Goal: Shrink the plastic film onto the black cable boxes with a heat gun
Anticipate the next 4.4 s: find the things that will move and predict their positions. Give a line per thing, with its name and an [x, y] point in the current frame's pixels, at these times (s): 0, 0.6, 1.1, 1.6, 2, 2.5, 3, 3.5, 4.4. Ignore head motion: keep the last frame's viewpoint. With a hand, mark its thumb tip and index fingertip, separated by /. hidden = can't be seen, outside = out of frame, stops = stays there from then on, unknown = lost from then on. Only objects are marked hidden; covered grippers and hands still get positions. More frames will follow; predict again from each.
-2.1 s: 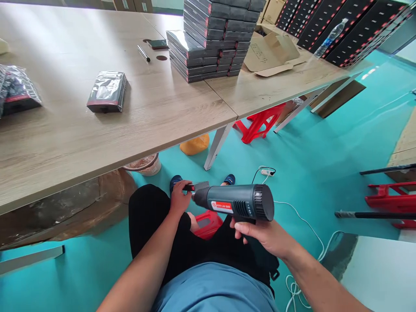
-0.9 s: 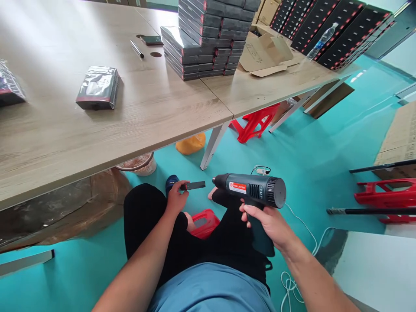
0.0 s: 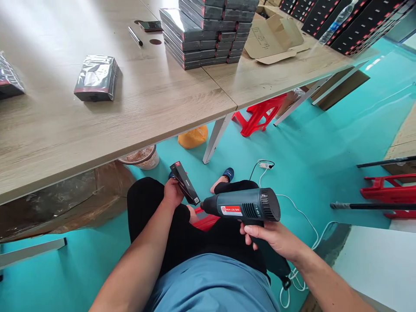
dark heat gun with red label: [247, 207] [248, 196] [225, 194] [251, 188] [241, 191] [248, 203] [228, 199] [243, 197] [251, 188]
black cable box in plastic film: [185, 183] [180, 185] [187, 186] [185, 184] [184, 183] [184, 186] [183, 191] [183, 188] [179, 182]
left hand: [179, 180]/[185, 172] [172, 171]/[187, 173] [182, 177]/[189, 173] unknown
right hand: [243, 227]/[241, 232] [247, 212]/[241, 211] [230, 208]/[229, 207] [246, 206]/[239, 205] [228, 210]/[227, 217] [250, 218]/[242, 217] [235, 217]/[233, 215] [250, 217]/[247, 216] [252, 203]/[243, 203]

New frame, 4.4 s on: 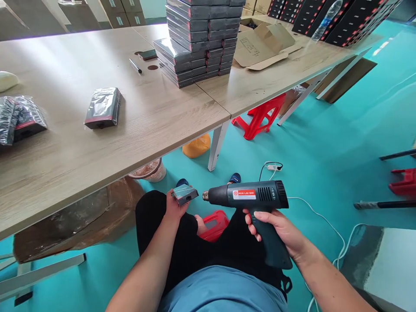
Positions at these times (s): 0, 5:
black cable box in plastic film: [103, 107] [110, 221]
left hand: [175, 188]/[185, 184] [147, 219]/[148, 203]

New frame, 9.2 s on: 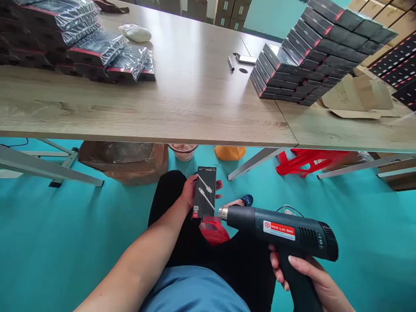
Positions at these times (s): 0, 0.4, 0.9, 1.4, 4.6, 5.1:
dark heat gun with red label: [286, 231] [272, 236] [257, 224] [249, 213] hidden hidden
black cable box in plastic film: [205, 192] [209, 197] [211, 201] [211, 203] hidden hidden
left hand: [199, 173]/[215, 179] [216, 184]/[212, 187] [218, 188]/[212, 188] [212, 181]/[213, 187] unknown
right hand: [286, 252]/[271, 248] [272, 257]/[262, 253] [251, 241]/[247, 243] [248, 234]/[247, 235] unknown

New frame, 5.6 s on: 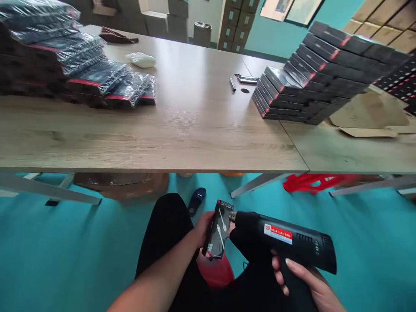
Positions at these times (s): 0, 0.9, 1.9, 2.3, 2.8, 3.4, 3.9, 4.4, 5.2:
dark heat gun with red label: hidden [293, 237] [292, 273] [277, 280] [291, 266] [305, 285] [297, 287] [295, 242] [283, 233]
black cable box in plastic film: [218, 230] [219, 228] [210, 212] [209, 211] [209, 210] [209, 212] [212, 217] [216, 228] [215, 229]
left hand: [217, 211]/[225, 220] [216, 211]/[223, 218] [201, 199]/[213, 201] [201, 200]/[210, 201] [199, 199]/[208, 200] [204, 209]/[210, 203] [208, 215]/[212, 211] [214, 224]/[217, 220] [213, 224]/[215, 220]

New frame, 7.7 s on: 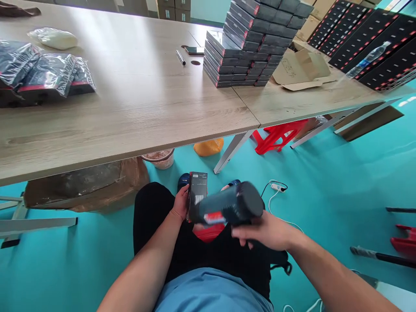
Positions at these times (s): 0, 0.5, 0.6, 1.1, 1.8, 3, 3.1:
dark heat gun with red label: [229, 207] [233, 188] [236, 170] [242, 189] [245, 205] [238, 211] [248, 202]
black cable box in plastic film: [198, 195] [199, 197] [199, 198] [197, 194] [193, 190] [189, 189] [189, 189]
left hand: [191, 184]/[203, 185] [192, 184]/[204, 187] [192, 185]/[205, 187] [189, 183]/[201, 184] [183, 181]/[196, 178] [181, 183]/[190, 181] [183, 184]/[190, 180]
right hand: [232, 232]/[235, 232] [228, 212]/[231, 216] [231, 191]/[231, 195] [240, 212]/[241, 216] [233, 228]/[232, 235] [237, 226]/[233, 228] [245, 219]/[240, 219]

